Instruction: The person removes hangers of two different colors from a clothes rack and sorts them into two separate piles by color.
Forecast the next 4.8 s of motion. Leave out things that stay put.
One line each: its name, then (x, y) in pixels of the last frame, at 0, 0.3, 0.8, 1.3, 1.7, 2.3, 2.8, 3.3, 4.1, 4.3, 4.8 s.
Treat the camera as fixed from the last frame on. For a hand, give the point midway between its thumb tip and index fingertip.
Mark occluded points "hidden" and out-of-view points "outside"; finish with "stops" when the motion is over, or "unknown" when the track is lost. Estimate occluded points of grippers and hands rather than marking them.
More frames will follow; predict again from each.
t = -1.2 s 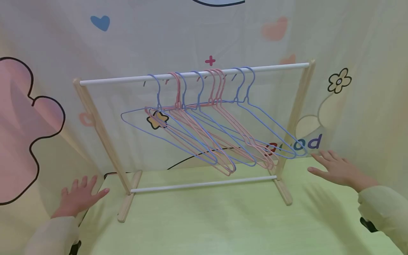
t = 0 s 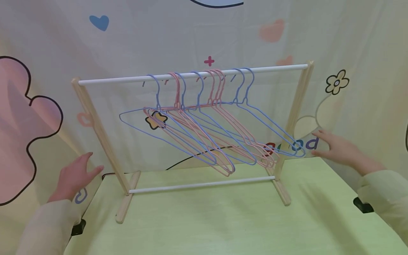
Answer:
blue wire hanger: (247, 119) (247, 119) (247, 119) (247, 119) (248, 119) (252, 113) (281, 110) (303, 125) (297, 164) (293, 170) (285, 186)
left hand: (108, 157) (109, 150) (112, 141) (113, 134) (110, 133) stops
right hand: (306, 142) (305, 132) (293, 127) (277, 123) (273, 125) (279, 123) (309, 123) (333, 135) (324, 167) (321, 173) (313, 189)

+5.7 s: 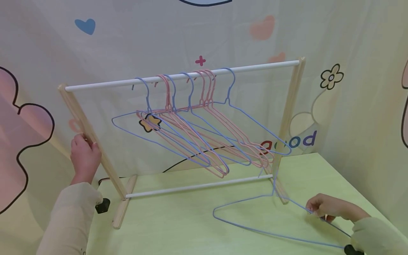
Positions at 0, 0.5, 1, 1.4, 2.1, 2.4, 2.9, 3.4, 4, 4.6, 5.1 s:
blue wire hanger: (276, 211) (273, 218) (273, 221) stops
blue wire hanger: (229, 118) (229, 118) (229, 118) (229, 118) (229, 118) (229, 118) (230, 120) (235, 112) (265, 110) (279, 137) (274, 163)
right hand: (308, 209) (304, 215) (302, 214) (297, 190) (285, 141) (271, 131) (260, 131) (267, 125) (299, 127) (311, 152) (305, 171)

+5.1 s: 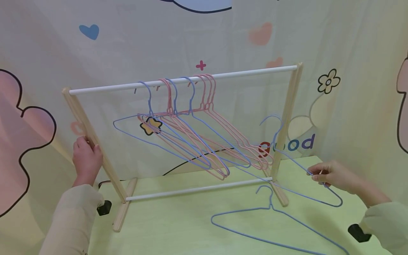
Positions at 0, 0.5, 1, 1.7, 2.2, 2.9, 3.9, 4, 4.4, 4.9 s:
blue wire hanger: (273, 165) (267, 186) (266, 207) (273, 216) (273, 221) stops
right hand: (304, 173) (300, 192) (302, 209) (307, 217) (306, 222) (297, 205) (259, 140) (254, 138) (242, 134) (243, 133)

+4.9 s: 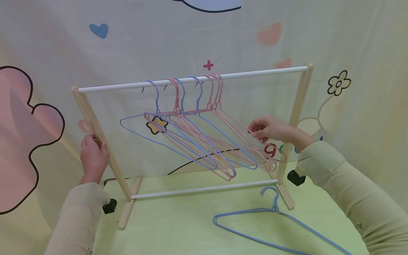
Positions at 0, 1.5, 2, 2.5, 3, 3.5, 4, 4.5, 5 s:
pink wire hanger: (221, 125) (275, 149) (258, 173) (236, 186) (215, 204) (192, 220) (175, 238) (170, 240) (169, 242)
right hand: (250, 135) (308, 157) (290, 176) (268, 190) (245, 204) (225, 219) (211, 231) (204, 231) (202, 230)

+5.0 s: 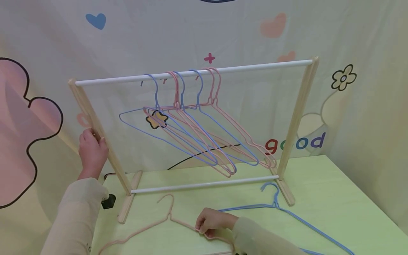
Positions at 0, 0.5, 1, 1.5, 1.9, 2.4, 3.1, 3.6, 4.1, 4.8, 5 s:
pink wire hanger: (216, 122) (216, 122) (216, 122) (216, 122) (216, 122) (216, 122) (216, 122) (217, 123) (233, 110) (260, 122) (263, 130)
right hand: (202, 226) (203, 219) (223, 203) (244, 184) (263, 173) (271, 148) (246, 131) (245, 134) (259, 125) (288, 139) (291, 145)

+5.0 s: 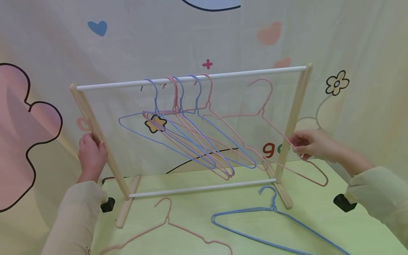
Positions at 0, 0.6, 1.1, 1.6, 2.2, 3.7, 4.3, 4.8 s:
pink wire hanger: (260, 133) (258, 153) (242, 171) (218, 191) (195, 214) (165, 236) stops
right hand: (288, 148) (282, 166) (267, 181) (248, 197) (229, 213) (200, 228) (204, 224) (214, 216)

